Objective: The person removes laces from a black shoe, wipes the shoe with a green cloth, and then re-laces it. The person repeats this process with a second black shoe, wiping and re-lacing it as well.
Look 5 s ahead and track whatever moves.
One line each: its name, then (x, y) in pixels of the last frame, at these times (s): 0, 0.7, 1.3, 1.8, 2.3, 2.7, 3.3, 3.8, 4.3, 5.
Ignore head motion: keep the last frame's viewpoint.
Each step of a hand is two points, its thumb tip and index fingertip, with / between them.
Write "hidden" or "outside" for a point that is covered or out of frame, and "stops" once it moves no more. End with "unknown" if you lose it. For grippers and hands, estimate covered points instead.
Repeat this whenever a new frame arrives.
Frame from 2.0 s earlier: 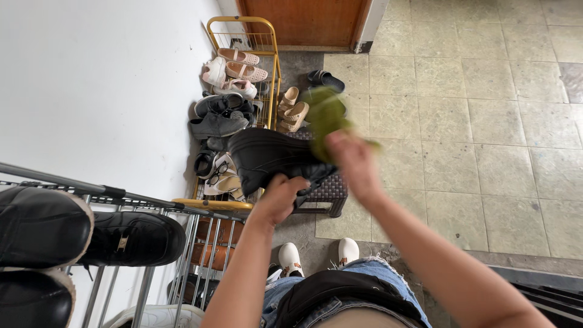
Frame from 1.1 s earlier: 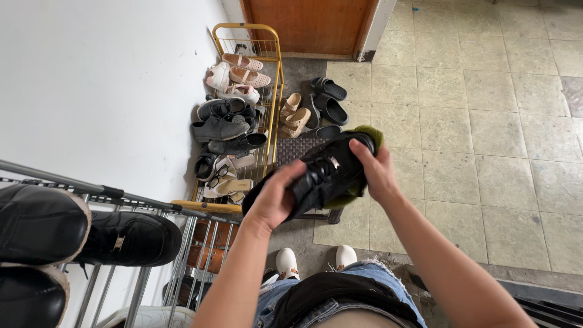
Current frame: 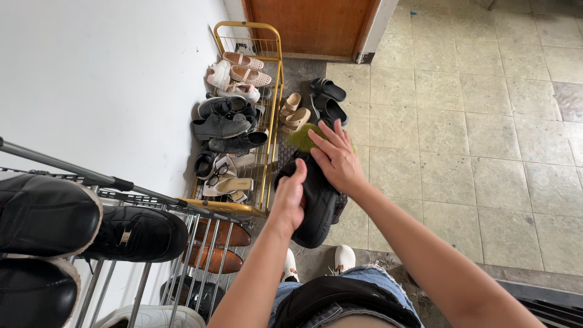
black lace-up sneaker: (312, 199) (308, 193) (304, 167) (326, 182) (310, 179) (318, 194) (296, 181) (289, 196) (273, 176) (261, 159)
green cloth: (307, 138) (313, 131) (319, 176) (326, 114) (360, 154) (318, 128) (302, 171) (306, 141) (333, 210) (273, 179)
left hand: (297, 161)/(307, 169) (289, 162)/(304, 164) (280, 151)/(301, 149) (298, 167)/(317, 173) (302, 166)/(307, 168) (313, 187)/(320, 179) (286, 170)/(296, 168) (287, 187)/(293, 182) (258, 160)/(273, 163) (248, 149)/(273, 150)
right hand: (311, 151)/(312, 128) (328, 161)/(330, 140) (331, 194)/(323, 172) (342, 114)/(334, 103) (360, 163)/(354, 157) (332, 133)/(319, 119) (311, 202)/(302, 181) (313, 136)/(307, 124) (337, 193)/(329, 184) (279, 178)/(274, 156)

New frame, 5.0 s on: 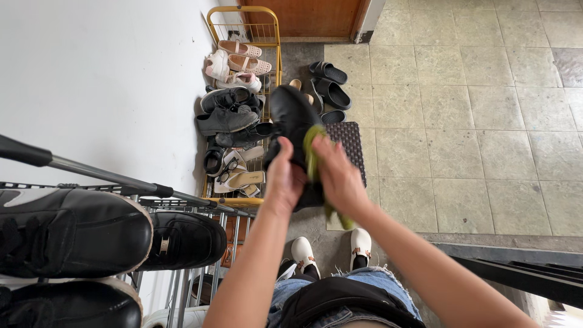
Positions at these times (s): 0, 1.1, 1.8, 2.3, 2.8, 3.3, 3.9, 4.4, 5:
black lace-up sneaker: (296, 146) (339, 116) (352, 105) (351, 121) (332, 137) (299, 142) (291, 145) (288, 161) (299, 161)
green cloth: (316, 164) (405, 131) (362, 120) (360, 114) (334, 71) (308, 122) (296, 114) (310, 156) (316, 125)
left hand: (283, 136)/(307, 136) (319, 107)/(333, 114) (336, 99)/(344, 113) (339, 113)/(342, 121) (313, 132)/(312, 136) (278, 131)/(291, 132) (271, 127)/(287, 129) (257, 135)/(277, 131) (284, 129)/(297, 154)
right hand: (322, 163)/(315, 141) (408, 112)/(400, 97) (373, 136)/(363, 124) (374, 129)/(365, 118) (344, 70)/(340, 55) (323, 140)/(313, 118) (303, 136)/(295, 111) (308, 189)/(313, 145) (309, 134)/(316, 134)

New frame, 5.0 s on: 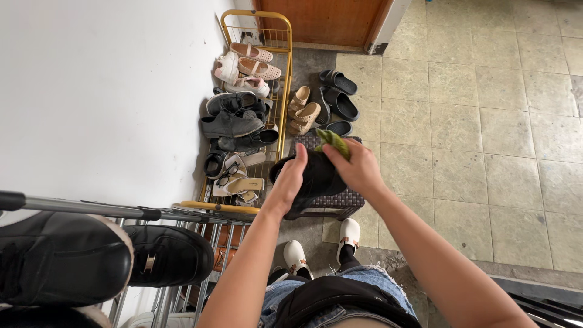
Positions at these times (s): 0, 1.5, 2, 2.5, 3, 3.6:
black lace-up sneaker: (312, 178) (325, 151) (347, 163) (348, 161) (357, 174) (330, 136)
green cloth: (333, 143) (373, 168) (337, 123) (341, 120) (373, 152) (355, 153)
left hand: (301, 144)/(310, 170) (277, 122)/(322, 122) (326, 130)/(339, 137) (333, 127)/(333, 133) (385, 190)/(369, 169) (354, 146)/(352, 130)
right hand: (325, 152)/(332, 151) (381, 164)/(380, 148) (339, 118)/(344, 129) (344, 119)/(346, 124) (357, 143)/(362, 156) (342, 171)/(340, 158)

